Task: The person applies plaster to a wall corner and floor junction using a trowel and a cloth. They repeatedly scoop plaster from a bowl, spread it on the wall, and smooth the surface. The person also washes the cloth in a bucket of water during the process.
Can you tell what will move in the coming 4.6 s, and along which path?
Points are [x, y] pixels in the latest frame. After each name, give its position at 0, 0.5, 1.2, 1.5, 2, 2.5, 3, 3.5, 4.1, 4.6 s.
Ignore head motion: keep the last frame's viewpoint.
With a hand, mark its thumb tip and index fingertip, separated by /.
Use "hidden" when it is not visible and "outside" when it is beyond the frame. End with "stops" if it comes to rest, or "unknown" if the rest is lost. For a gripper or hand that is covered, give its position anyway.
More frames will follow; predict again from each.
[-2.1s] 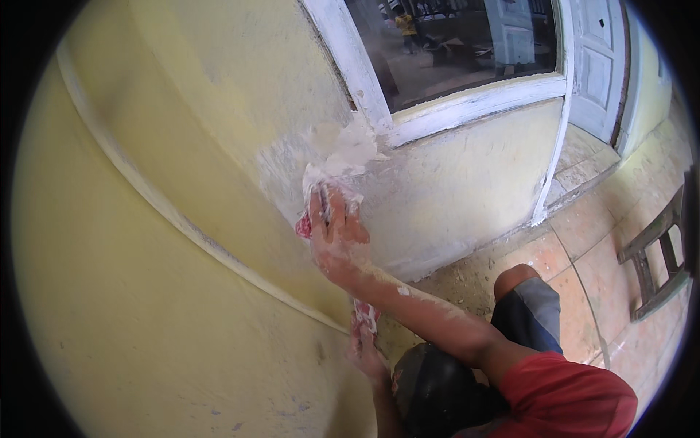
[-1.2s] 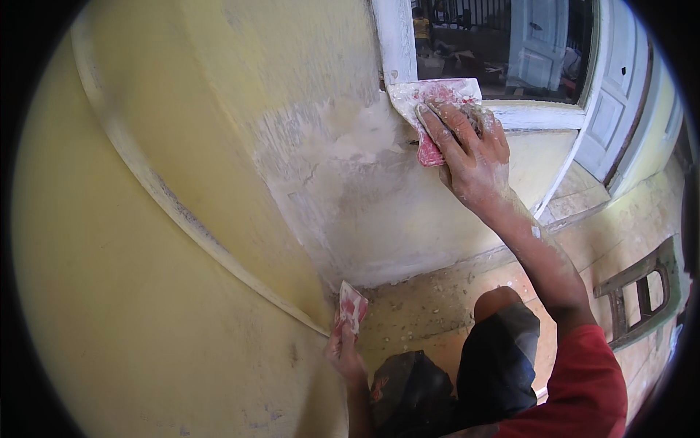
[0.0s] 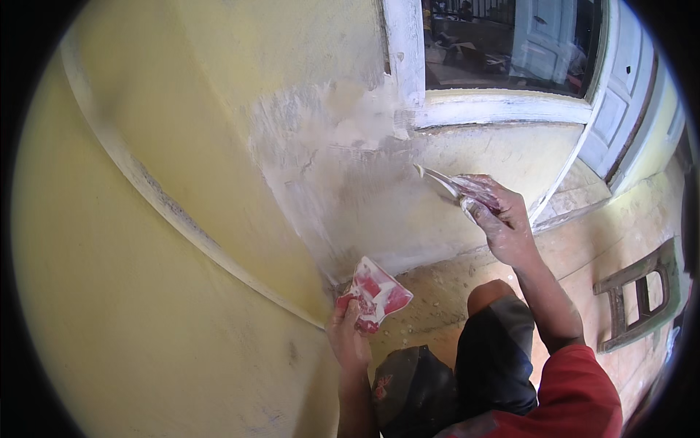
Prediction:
red plastic plaster scraper: [451, 188] [463, 282] [472, 147] [454, 170] [404, 139] [388, 189] [489, 249] [493, 222] [494, 238] [503, 256]
red plastic plaster scraper: [374, 295] [421, 282] [380, 284] [374, 288] [366, 294] [361, 302] [401, 249] [443, 241] [484, 221] [499, 263]
left hand: [354, 304]/[355, 292] [408, 296]/[415, 263] [351, 289]/[357, 271] [345, 294]/[348, 281] [343, 302]/[345, 290] [354, 316]/[343, 303] [377, 248]/[379, 236] [426, 231]/[432, 222] [480, 201]/[477, 219] [505, 218]/[496, 209]
right hand: [468, 208]/[453, 187] [474, 303]/[470, 289] [494, 179]/[481, 139] [470, 198]/[459, 160] [399, 176]/[419, 130] [405, 221]/[399, 187] [503, 260]/[492, 239] [511, 237]/[497, 212] [501, 250]/[495, 236] [500, 255]/[504, 251]

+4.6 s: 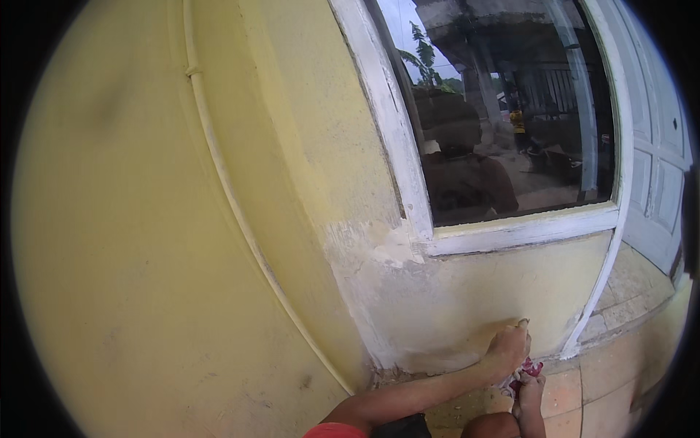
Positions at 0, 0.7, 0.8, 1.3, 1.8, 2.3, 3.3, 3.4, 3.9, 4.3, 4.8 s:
red plastic plaster scraper: [525, 372] [561, 355] [572, 348] [607, 270] hidden hidden hidden hidden hidden hidden hidden
red plastic plaster scraper: [512, 378] [503, 338] [508, 337] [471, 400] hidden hidden hidden hidden hidden hidden hidden
left hand: [525, 335]/[521, 326] [508, 321]/[503, 328] [508, 321]/[505, 326] [477, 296]/[482, 302] unknown
right hand: [520, 371]/[528, 368] [566, 363]/[566, 351] [566, 364]/[568, 353] [647, 218]/[641, 212] unknown

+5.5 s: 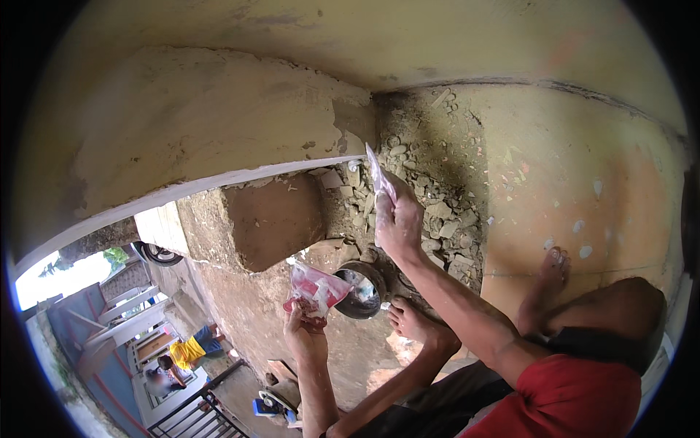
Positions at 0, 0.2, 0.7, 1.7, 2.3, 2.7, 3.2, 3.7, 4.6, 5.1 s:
red plastic plaster scraper: [380, 178] [373, 144] [346, 143] [312, 152] [323, 136] [341, 121] [385, 135] [378, 91] [336, 182] [351, 243]
red plastic plaster scraper: [315, 293] [319, 293] [322, 295] [317, 296] [319, 298] [318, 290] [322, 292] [319, 291] [299, 276] [302, 253]
left hand: [295, 306]/[298, 298] [298, 306]/[300, 296] [299, 309]/[301, 296] [298, 312]/[300, 302] [300, 314]/[301, 304] [301, 309]/[302, 298] [304, 308]/[305, 295] [302, 306]/[304, 294] [284, 296]/[283, 277] [311, 282]/[292, 259]
right hand: [383, 191]/[380, 172] [370, 157]/[374, 169] [349, 169]/[348, 144] [332, 185]/[322, 151] [318, 158]/[330, 172] [335, 143]/[339, 141] [383, 133]/[385, 142] [383, 118]/[379, 103] [353, 180]/[344, 179] [366, 241]/[356, 238]

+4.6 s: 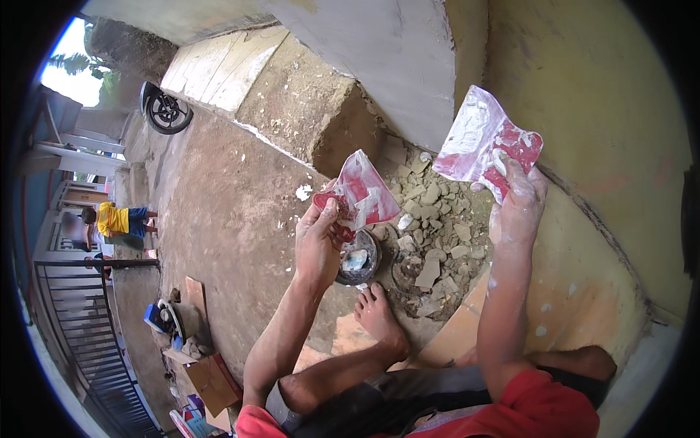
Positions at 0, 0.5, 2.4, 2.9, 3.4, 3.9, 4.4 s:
red plastic plaster scraper: [486, 143] [419, 200] [445, 194] [468, 142] [473, 147] [491, 128] [479, 145]
red plastic plaster scraper: [358, 196] [391, 175] [402, 194] [307, 226] [321, 219] [318, 220] [332, 215]
left hand: [330, 203]/[338, 188] [378, 204]/[375, 175] [374, 219]/[395, 203] [291, 241]/[289, 222] [302, 235]/[303, 219] [300, 233]/[304, 221] [315, 227]/[315, 213]
right hand: [499, 150]/[490, 146] [432, 205]/[426, 199] [463, 193]/[452, 188] [465, 157]/[466, 146] [470, 149]/[464, 155] [491, 141]/[486, 136] [478, 148]/[471, 154]

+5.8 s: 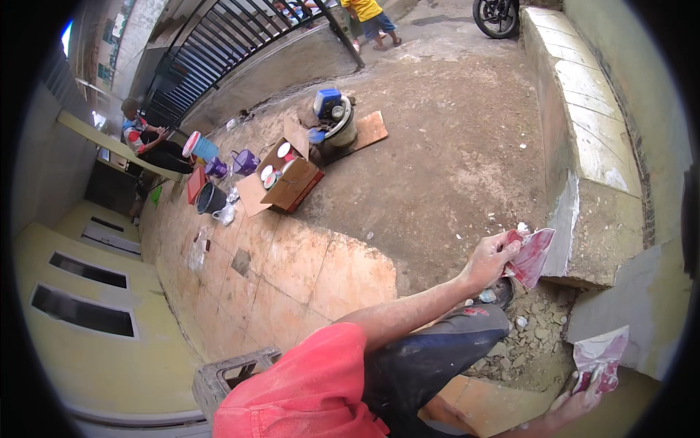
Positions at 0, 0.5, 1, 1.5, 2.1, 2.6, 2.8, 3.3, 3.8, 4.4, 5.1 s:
red plastic plaster scraper: [599, 357] outside [411, 278] [358, 181] [256, 165] [209, 196] [211, 196] [170, 185] [167, 215] [169, 222] [173, 179]
red plastic plaster scraper: [528, 255] [242, 356] [213, 387] [212, 379] [183, 349] [169, 333] [173, 330] [148, 314] [138, 292] [135, 255] [134, 253]
left hand: [517, 243]/[524, 236] [232, 350]/[237, 354] [202, 386]/[209, 388] [202, 381]/[210, 384] [212, 372]/[218, 375] [163, 337]/[169, 339] [167, 332]/[173, 333] [147, 310]/[152, 312] [135, 292]/[139, 294] [132, 255]/[134, 256] [135, 249]/[137, 251]
right hand: [601, 379]/[599, 372] outside/[493, 437] [440, 348]/[458, 344] [348, 171]/[364, 175] [250, 162]/[261, 162] [206, 190]/[213, 193] [208, 192]/[215, 192] [168, 187]/[173, 187] [165, 214]/[169, 217] [168, 219]/[170, 224] [171, 178]/[174, 180]

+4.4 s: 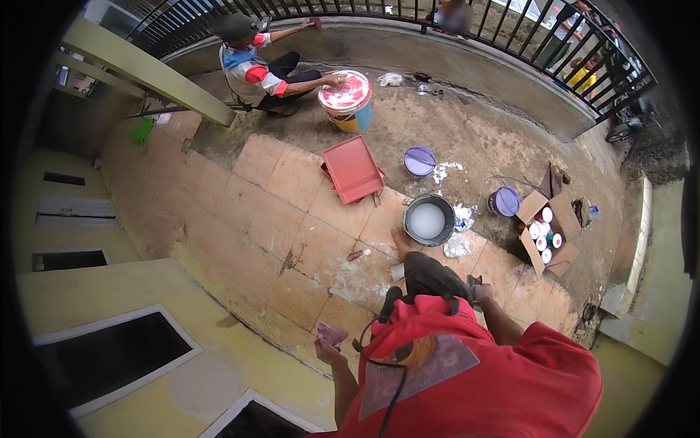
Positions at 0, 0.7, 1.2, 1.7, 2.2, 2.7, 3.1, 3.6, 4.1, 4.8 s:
red plastic plaster scraper: [474, 287] [416, 188] [359, 220] [345, 135] [370, 113] [353, 105] [338, 111] [340, 112] [346, 118] [336, 110]
red plastic plaster scraper: [330, 335] [286, 317] [204, 212] [212, 173] [247, 123] [247, 120] [253, 116] [273, 114] [281, 114] [284, 106]
left hand: [321, 336]/[320, 334] [280, 307]/[282, 307] [197, 211]/[199, 213] [206, 169]/[209, 171] [240, 119]/[243, 121] [239, 116]/[242, 119] [246, 111]/[249, 115] [266, 111]/[269, 113] [274, 111]/[278, 113] [278, 102]/[283, 103]
right hand: [473, 284]/[475, 289] [418, 187]/[419, 191] [366, 216]/[363, 217] [344, 135]/[344, 141] [370, 115]/[373, 118] [354, 105]/[359, 104] [341, 109]/[344, 110] [343, 109]/[345, 111] [346, 114]/[346, 114] [340, 109]/[340, 109]

